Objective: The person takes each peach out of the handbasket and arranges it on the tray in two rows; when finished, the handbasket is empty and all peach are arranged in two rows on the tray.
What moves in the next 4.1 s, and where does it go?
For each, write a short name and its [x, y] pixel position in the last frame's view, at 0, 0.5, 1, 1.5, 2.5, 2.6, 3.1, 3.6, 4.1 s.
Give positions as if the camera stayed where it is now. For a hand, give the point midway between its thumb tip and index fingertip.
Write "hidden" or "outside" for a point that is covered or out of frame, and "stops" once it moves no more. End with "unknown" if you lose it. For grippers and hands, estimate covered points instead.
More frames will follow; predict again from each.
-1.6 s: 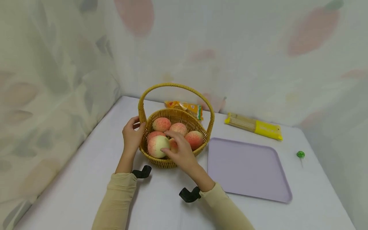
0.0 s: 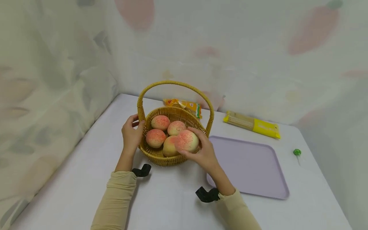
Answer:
pink and cream peach: [186, 142] [220, 139] [221, 135] [219, 138] stops
right hand: [181, 140] [217, 137] [217, 132] [216, 136] [224, 134] [223, 134] [199, 138] [172, 137] [166, 143]

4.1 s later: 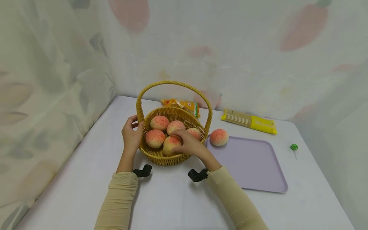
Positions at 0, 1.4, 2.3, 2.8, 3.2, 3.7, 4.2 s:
yellow peach with red blush: [172, 146] [175, 142] [225, 141] [248, 140] [248, 141] stops
right hand: [167, 142] [167, 141] [219, 140] [243, 138] stops

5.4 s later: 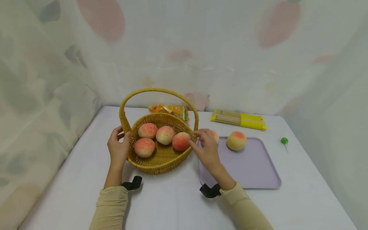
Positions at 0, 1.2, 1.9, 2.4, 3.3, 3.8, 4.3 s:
reddish peach: [181, 142] [178, 142] [178, 141] [188, 142] [261, 137] [261, 140] [259, 140]
right hand: [186, 138] [170, 144] [170, 140] [180, 143] [255, 135] stops

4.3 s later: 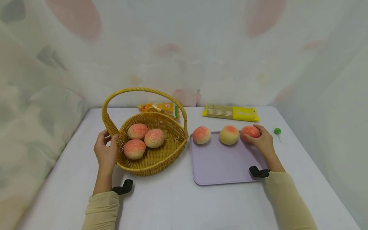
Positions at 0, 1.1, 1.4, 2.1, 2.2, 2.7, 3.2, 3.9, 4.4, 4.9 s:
right hand: [247, 130] [253, 125] [247, 120] [198, 126] [190, 128] [158, 130] [147, 130] [146, 136] [147, 137] [152, 135]

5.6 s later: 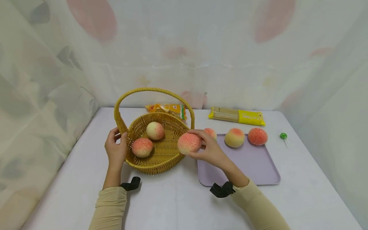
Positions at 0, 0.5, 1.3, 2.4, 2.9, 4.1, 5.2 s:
pink speckled peach: [189, 144] [209, 157] [214, 168] [209, 171] stops
right hand: [183, 143] [205, 158] [209, 170] [206, 171] [207, 167] [135, 133] [130, 145]

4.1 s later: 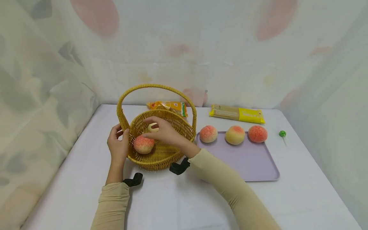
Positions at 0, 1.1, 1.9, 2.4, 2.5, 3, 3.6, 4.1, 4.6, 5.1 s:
pink speckled peach: [144, 144] [142, 145] [150, 141] [177, 147] [185, 148] [226, 152] [239, 163] [240, 166] stops
right hand: [138, 129] [132, 142] [141, 141] [169, 146] [178, 146] [222, 151] [235, 162] [236, 165] [237, 163] [221, 145]

